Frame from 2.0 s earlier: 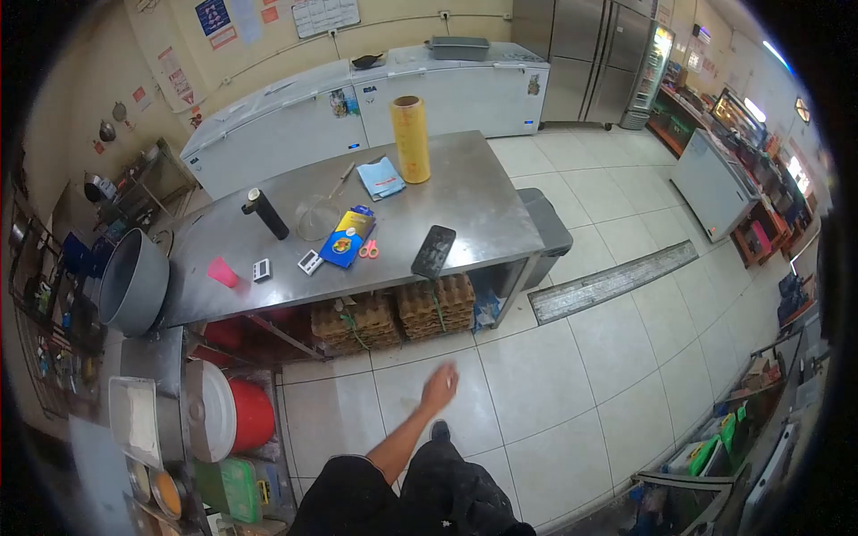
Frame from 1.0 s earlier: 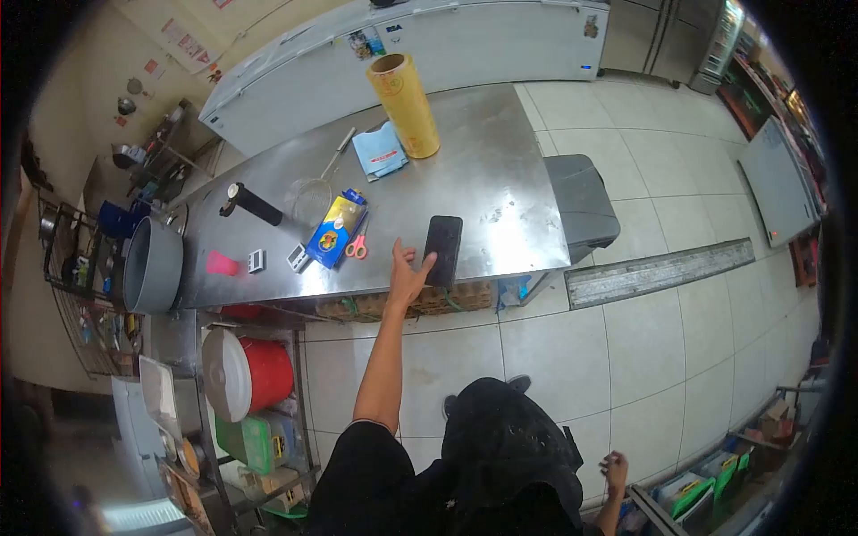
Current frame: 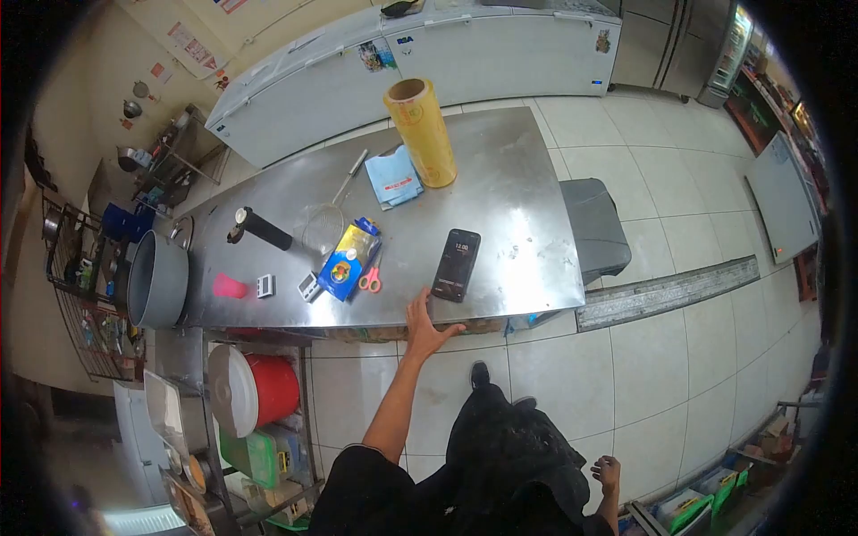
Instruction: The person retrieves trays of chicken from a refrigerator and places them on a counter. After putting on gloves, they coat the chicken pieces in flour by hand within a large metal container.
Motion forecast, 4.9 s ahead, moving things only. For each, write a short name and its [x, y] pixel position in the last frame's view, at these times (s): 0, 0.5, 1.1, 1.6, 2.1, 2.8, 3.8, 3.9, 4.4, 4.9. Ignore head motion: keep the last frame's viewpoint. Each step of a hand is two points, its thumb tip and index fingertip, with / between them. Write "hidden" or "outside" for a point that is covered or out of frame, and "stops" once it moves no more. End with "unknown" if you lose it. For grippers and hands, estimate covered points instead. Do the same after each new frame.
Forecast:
left hand: [464, 327]/[426, 289] [460, 308]/[431, 278] [526, 270]/[502, 262] [698, 301]/[691, 305] [700, 227]/[689, 243] [694, 323]/[686, 334] [486, 455]/[485, 457] [474, 448]/[470, 460] [412, 467]/[406, 477] unknown
right hand: [601, 459]/[602, 457] [590, 427]/[593, 424] [650, 413]/[647, 412] [700, 280]/[697, 277] [722, 252]/[724, 259] [643, 207]/[637, 208] [430, 410]/[433, 404] [417, 413]/[415, 407] [432, 418]/[432, 413] unknown

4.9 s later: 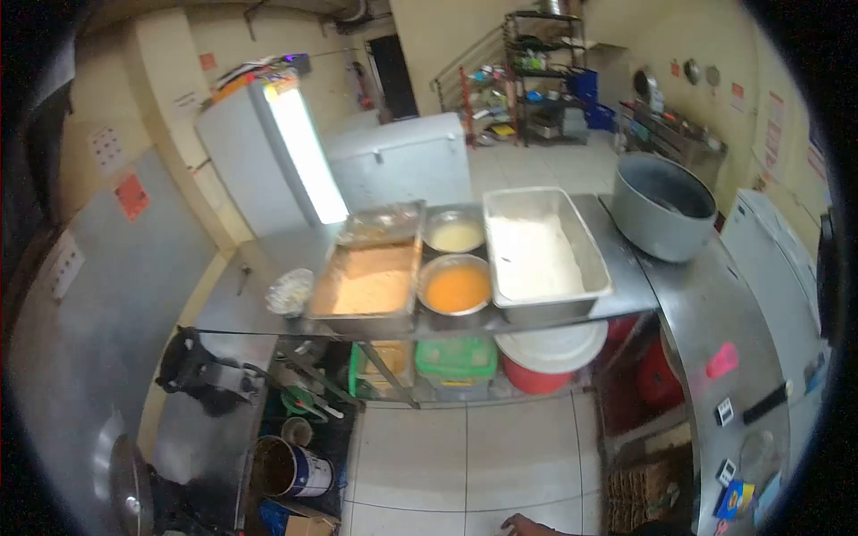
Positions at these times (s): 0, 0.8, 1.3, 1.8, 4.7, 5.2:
empty steel tray with crumbs: [381, 224] [381, 224] [377, 229] [330, 231] hidden hidden
clear plastic glove: hidden [397, 437] [341, 435] [410, 483] hidden hidden

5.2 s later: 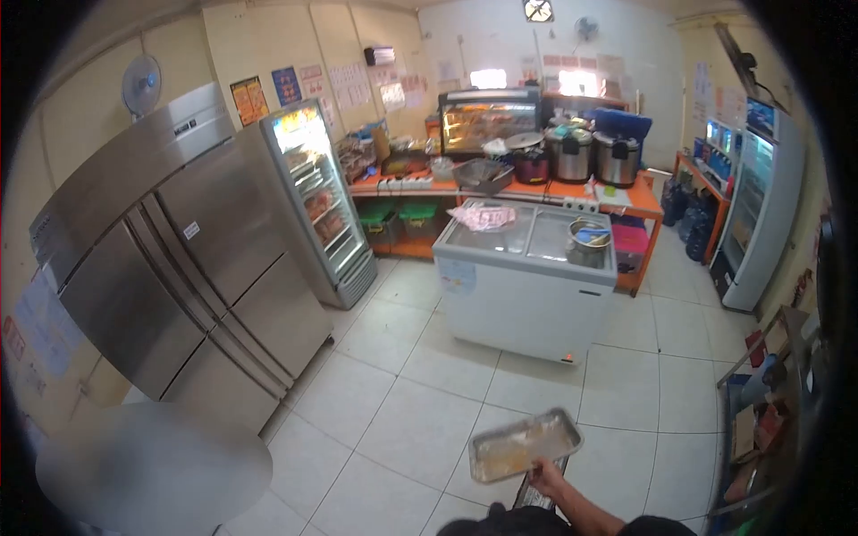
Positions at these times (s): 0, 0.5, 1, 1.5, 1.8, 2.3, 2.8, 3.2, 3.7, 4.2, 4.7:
empty steel tray with crumbs: [551, 445] [507, 307] [474, 227] [481, 216] stops
clear plastic glove: [414, 512] [389, 367] [377, 271] [398, 221] [397, 193] [417, 182] [442, 167] [438, 158] [441, 143] stops

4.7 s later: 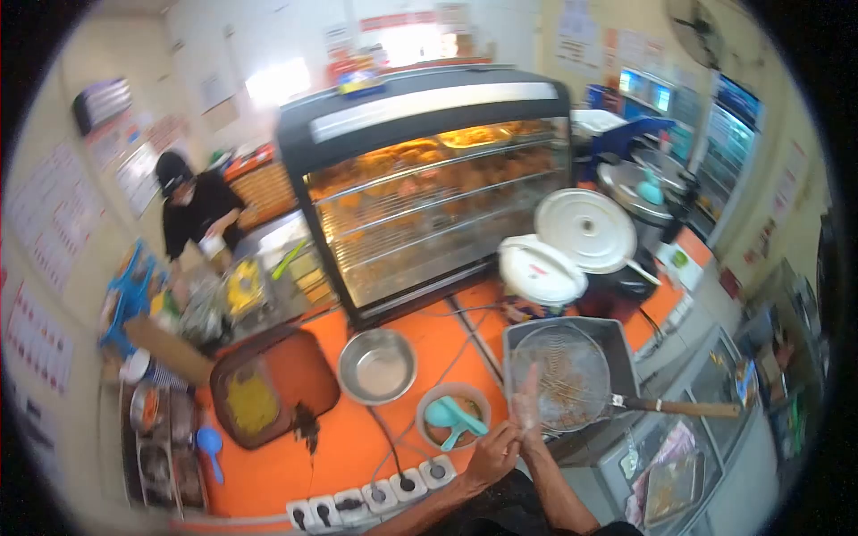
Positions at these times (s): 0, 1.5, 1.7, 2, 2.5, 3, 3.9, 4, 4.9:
empty steel tray with crumbs: [673, 488] [689, 481] [661, 490] [661, 492] [662, 496] [662, 501] hidden hidden hidden
left hand: [516, 440]/[520, 436] [564, 473]/[562, 469] [582, 461]/[580, 456] [574, 505]/[570, 499] unknown
right hand: [514, 396]/[537, 368] [661, 498]/[661, 487] [675, 504]/[677, 504] [619, 489]/[614, 486] [605, 503]/[603, 499] outside outside outside outside

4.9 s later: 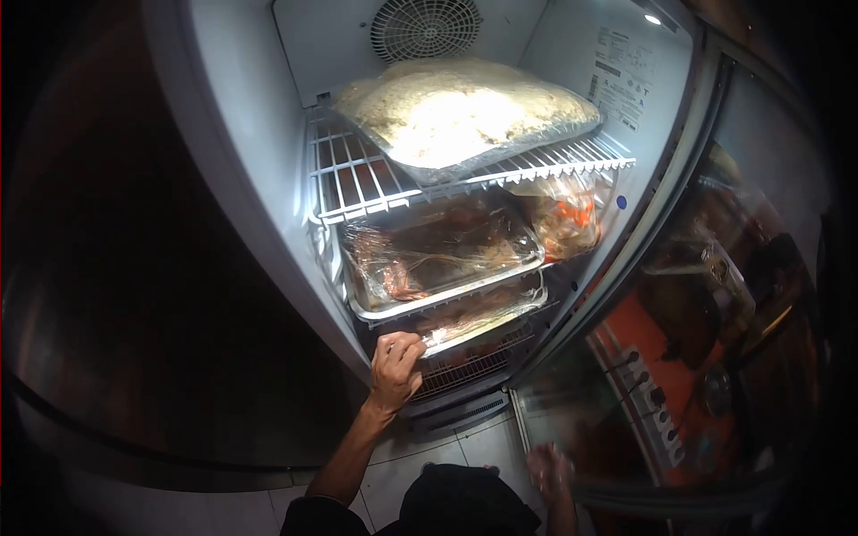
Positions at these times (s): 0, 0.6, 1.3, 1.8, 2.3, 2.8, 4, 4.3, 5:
steel tray of chicken wings: [472, 316] [457, 312] [452, 313] [452, 314] [470, 302] [519, 327] [395, 448] [422, 439] [503, 328]
steel tray of large chicken pieces: [471, 353] [468, 333] [457, 341] [455, 341] [473, 336] hidden [568, 398] [584, 454] [584, 484]
left hand: [413, 367]/[424, 348] [401, 345]/[394, 324] [409, 336]/[397, 320] [410, 319]/[394, 304] [426, 332]/[411, 326] [485, 381]/[461, 379] [367, 496]/[341, 484] [377, 486]/[351, 478] [473, 372]/[462, 373]
right hand: [553, 449]/[543, 449] [495, 330]/[491, 330] [485, 321]/[490, 323] [477, 316]/[484, 317] [519, 317]/[523, 327] [540, 307]/[539, 315] [634, 400]/[625, 404] [642, 466]/[633, 463] [631, 505]/[630, 486]

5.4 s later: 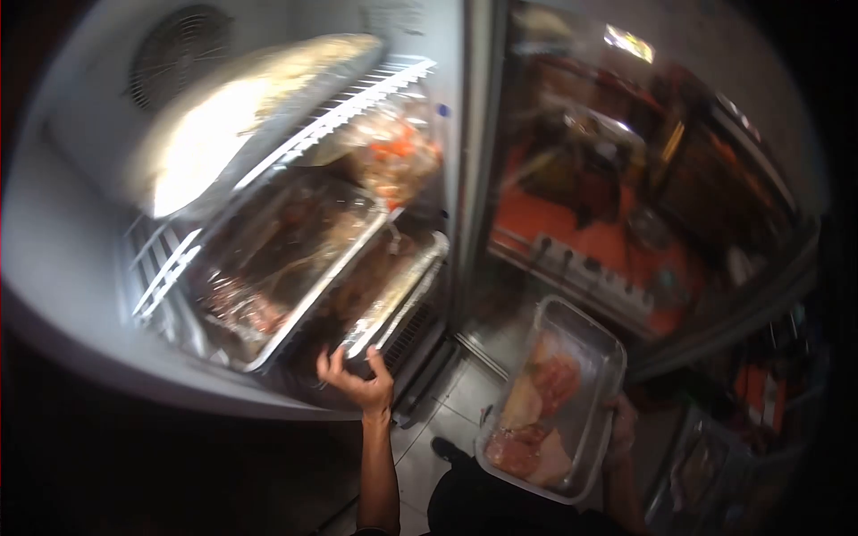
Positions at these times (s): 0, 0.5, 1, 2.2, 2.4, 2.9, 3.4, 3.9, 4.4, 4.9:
steel tray of chicken wings: [382, 295] [399, 287] hidden hidden hidden hidden hidden hidden hidden hidden
steel tray of large chicken pieces: [552, 399] [576, 446] [678, 514] [662, 534] outside [692, 535] outside stops
left hand: [374, 354]/[346, 348] [497, 455]/[513, 448] [661, 492]/[655, 493] outside [666, 531]/[670, 527] [684, 534]/[691, 530] outside/[684, 535] outside outside/[689, 534] [690, 533]/[689, 530]
right hand: [610, 403]/[603, 395] [615, 462]/[617, 455] [683, 532]/[680, 531] outside outside outside/[702, 535] outside/[711, 535] outside/[700, 531] outside outside

